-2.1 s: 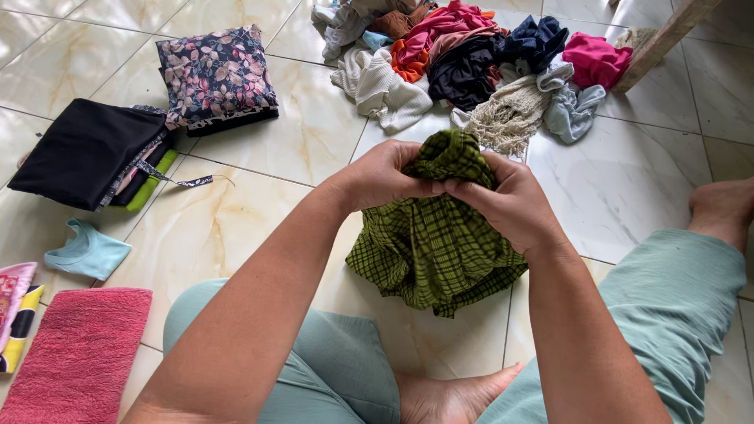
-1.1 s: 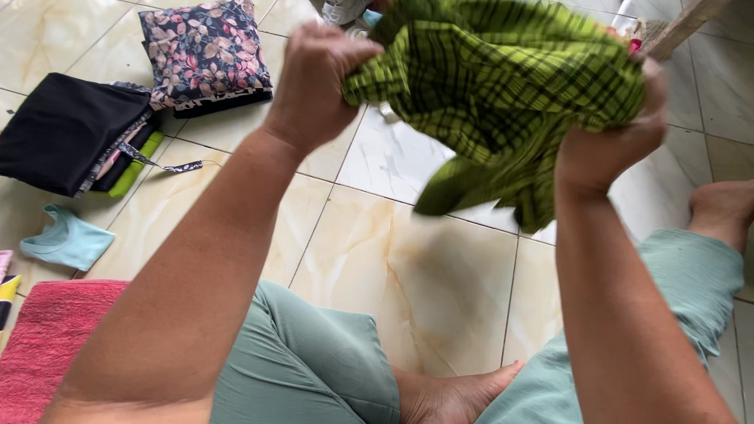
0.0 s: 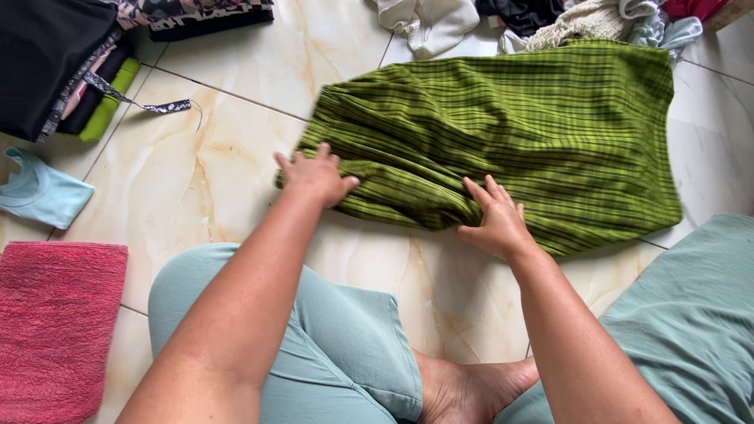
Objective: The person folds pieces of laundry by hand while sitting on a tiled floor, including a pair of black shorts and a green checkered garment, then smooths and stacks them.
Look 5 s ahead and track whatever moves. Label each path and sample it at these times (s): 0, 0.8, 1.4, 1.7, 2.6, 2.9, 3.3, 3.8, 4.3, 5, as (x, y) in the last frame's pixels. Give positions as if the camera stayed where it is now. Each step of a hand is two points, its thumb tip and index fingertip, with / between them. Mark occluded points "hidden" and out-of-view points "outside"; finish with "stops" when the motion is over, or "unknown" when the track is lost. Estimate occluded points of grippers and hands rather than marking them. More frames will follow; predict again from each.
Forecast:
green checkered skirt: (495, 144) (415, 174) (463, 172) (467, 168) (512, 185) (523, 199) (567, 171) (614, 147) (552, 264) (483, 163)
left hand: (355, 182)/(335, 157) (352, 214)/(324, 197) (337, 179)/(312, 151) (324, 166)/(291, 143) (434, 223)/(444, 204) (396, 219)/(405, 186) (427, 91)/(418, 73) outside (559, 243)/(589, 93) outside
right hand: (460, 236)/(467, 177) (439, 266)/(444, 222) (505, 244)/(510, 211) (442, 229)/(453, 197) (461, 226)/(445, 189) (517, 182)/(518, 169) (729, 75)/outside outside (570, 175)/(575, 140) (473, 246)/(461, 212)

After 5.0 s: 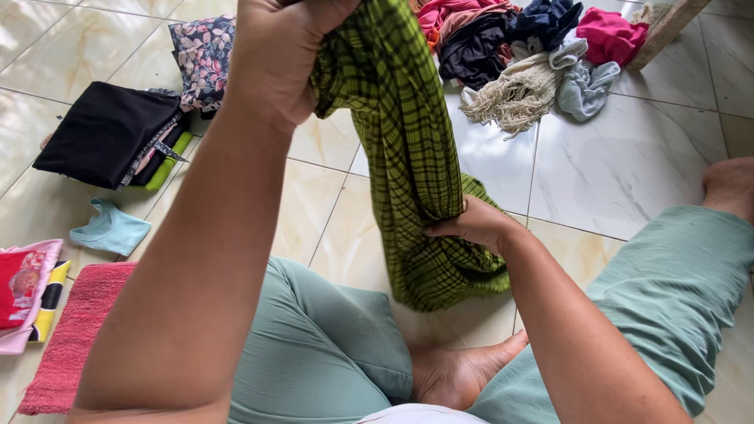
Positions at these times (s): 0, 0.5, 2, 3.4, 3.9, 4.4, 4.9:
green checkered skirt: (412, 159) (437, 59) (390, 179) (407, 178) (382, 180) (389, 182) (357, 160)
left hand: outside (308, 20)/outside (403, 233)/(396, 207) (447, 278)/(449, 263) (388, 219)/(382, 199) (307, 176)/(292, 173) (276, 162)/(259, 165)
right hand: (429, 233)/(420, 211) (540, 39)/(561, 2) (478, 213)/(476, 210) (560, 220)/(571, 214) (413, 209)/(415, 189) (352, 198)/(349, 177) (277, 150)/(265, 131)

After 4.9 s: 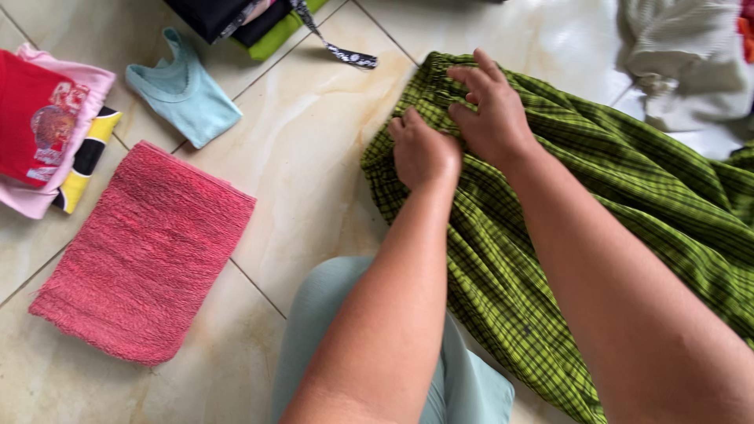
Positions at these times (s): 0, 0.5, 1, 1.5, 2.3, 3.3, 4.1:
green checkered skirt: (571, 206) (580, 223) (636, 289) outside outside (738, 387) (557, 349)
left hand: (445, 133)/(416, 120) (448, 139)/(435, 130) (483, 198)/(474, 176) (692, 294)/(708, 249) outside unknown
right hand: (456, 115)/(455, 74) (457, 118)/(471, 95) (615, 191)/(659, 178) outside outside (603, 370)/(643, 295) (612, 333)/(639, 314)

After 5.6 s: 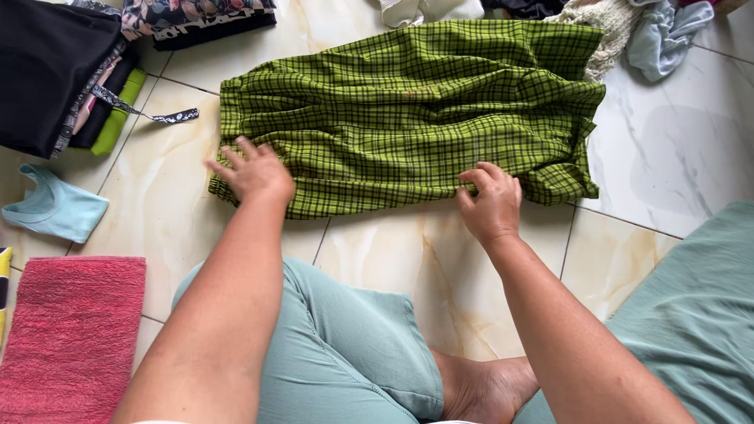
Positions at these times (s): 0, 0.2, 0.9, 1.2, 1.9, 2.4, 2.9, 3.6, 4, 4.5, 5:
green checkered skirt: (418, 118) (417, 114) (440, 137) (447, 134) (469, 140) (471, 169) (458, 162) (444, 184) (441, 176) (424, 179) (440, 144)
left hand: (270, 167)/(258, 138) (373, 178)/(361, 141) (395, 184)/(390, 178) (449, 182)/(432, 193) (474, 212)/(482, 186) (516, 310)/(509, 294) (493, 265)/(492, 218) (396, 246)/(385, 209) (448, 169)/(436, 128) (497, 138)/(479, 131) (492, 97)/(480, 57)
right hand: (463, 189)/(464, 179) (507, 182)/(509, 172) (571, 212)/(574, 211) (560, 207)/(575, 196) (643, 218)/(637, 215) (608, 260)/(595, 261) (517, 233)/(542, 194) (499, 260)/(512, 223) (538, 139)/(562, 112) (588, 92)/(601, 89) outside

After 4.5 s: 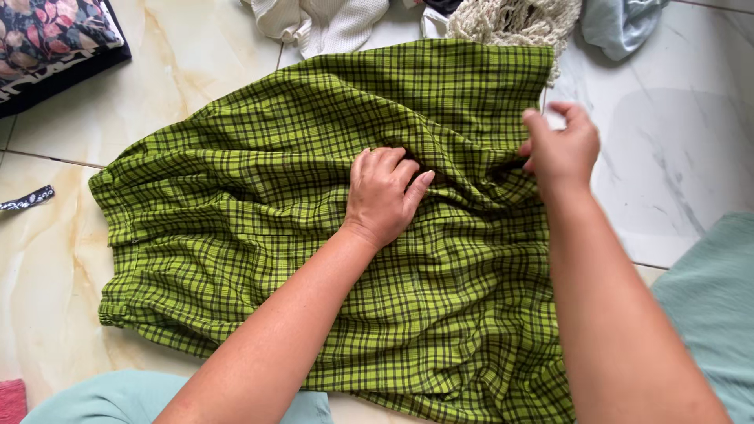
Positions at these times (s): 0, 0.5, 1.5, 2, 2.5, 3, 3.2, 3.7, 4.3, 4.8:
green checkered skirt: (359, 230) (369, 192) (389, 197) (384, 198) (389, 200) (414, 202) (412, 200) (408, 197) (405, 192) (384, 176)
left hand: (430, 178)/(414, 168) (416, 135)/(396, 89) (304, 181)/(267, 162) (464, 299)/(454, 276) (479, 288)/(479, 278) (485, 314)/(487, 307) (487, 314)/(481, 299) (457, 331)/(463, 278) (385, 280)/(407, 249) (286, 253)/(307, 236)
right hand: (528, 111)/(546, 104) outside (501, 191)/(524, 155) (583, 229)/(591, 230) (559, 258)/(576, 258) (596, 262)/(609, 255) (607, 269)/(620, 259) (494, 285)/(516, 240) (522, 307)/(496, 259) (545, 262)/(521, 236)

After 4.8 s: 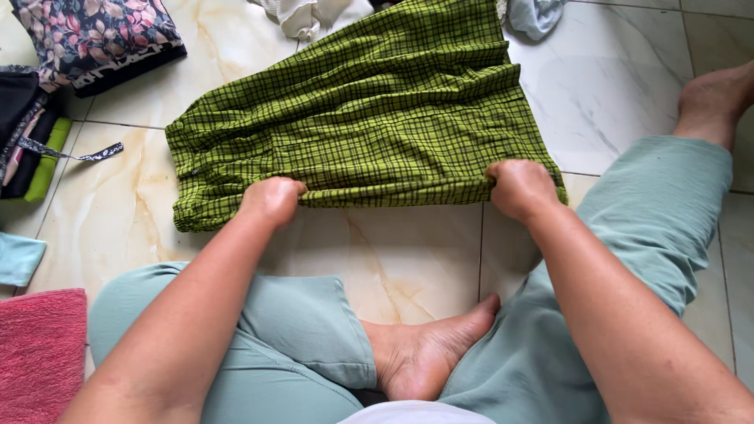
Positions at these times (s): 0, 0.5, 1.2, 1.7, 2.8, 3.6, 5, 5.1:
green checkered skirt: (371, 124) (374, 120) (381, 107) (370, 107) (392, 147) (390, 146) (381, 140) (381, 140)
left hand: (288, 197)/(305, 185) (293, 160)/(298, 144) (375, 97)/(368, 101) (400, 132)/(386, 97) (345, 225)/(336, 181) (271, 176)/(257, 182) (272, 145)/(246, 127) (273, 141)/(245, 122)
right hand: (507, 187)/(488, 171) (506, 143)/(496, 135) (562, 80)/(555, 70) (458, 111)/(474, 82) (430, 173)/(447, 140) (340, 189)/(347, 157) (318, 168)/(321, 135) (297, 156)/(295, 123)

